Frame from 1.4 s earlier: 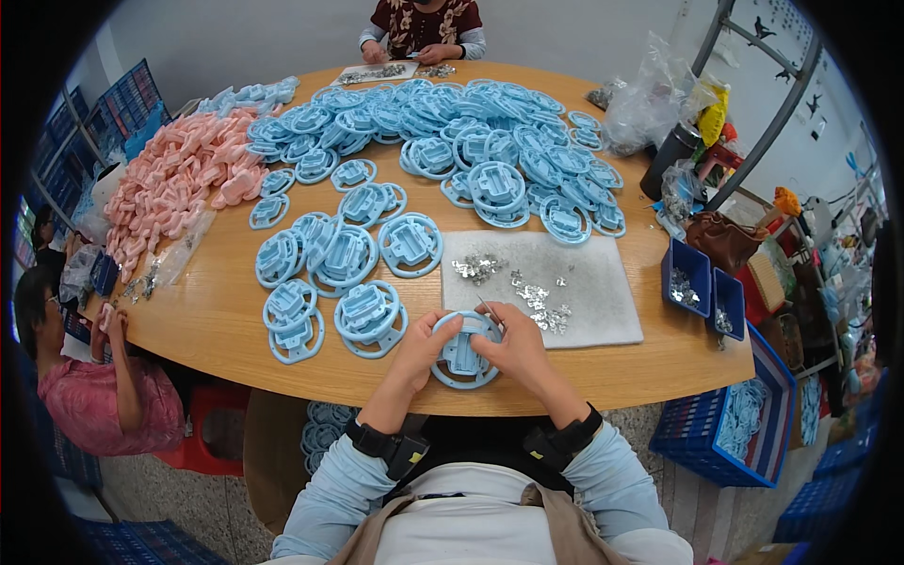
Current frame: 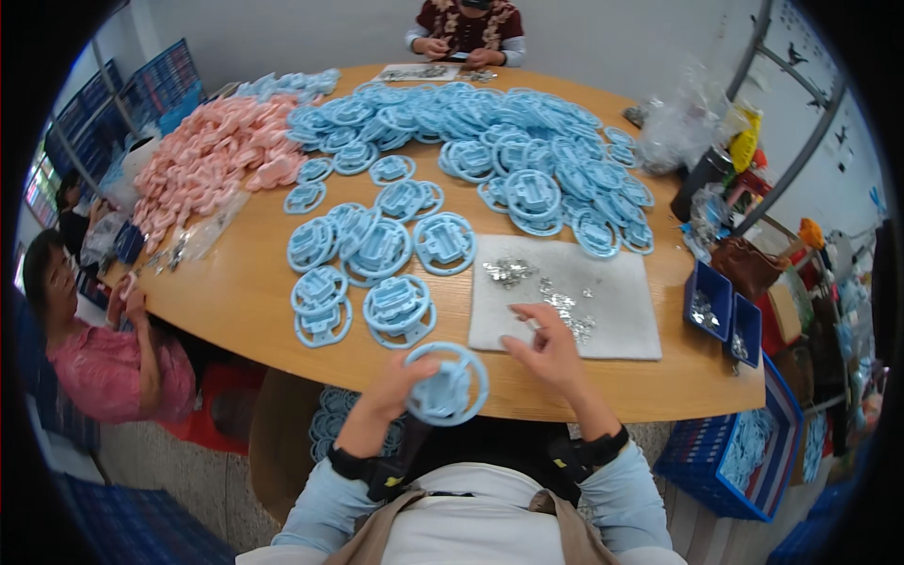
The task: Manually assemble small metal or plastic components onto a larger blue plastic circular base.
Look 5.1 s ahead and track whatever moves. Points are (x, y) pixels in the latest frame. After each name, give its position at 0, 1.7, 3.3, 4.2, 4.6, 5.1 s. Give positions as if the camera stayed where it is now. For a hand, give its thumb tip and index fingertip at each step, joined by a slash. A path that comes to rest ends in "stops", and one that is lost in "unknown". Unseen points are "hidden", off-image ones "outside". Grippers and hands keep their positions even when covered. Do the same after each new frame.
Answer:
blue plastic circular base: (397, 302) (510, 336) (516, 347) stops
thin metal hand tool: (527, 321) (542, 273) (527, 309) (526, 321) stops
left hand: (433, 365)/(443, 361) (491, 372)/(512, 329) (507, 334)/(505, 329) (514, 368)/(502, 318) stops
right hand: (506, 340)/(514, 312) (544, 279)/(540, 269) (518, 330)/(515, 324) (521, 332)/(522, 324) stops

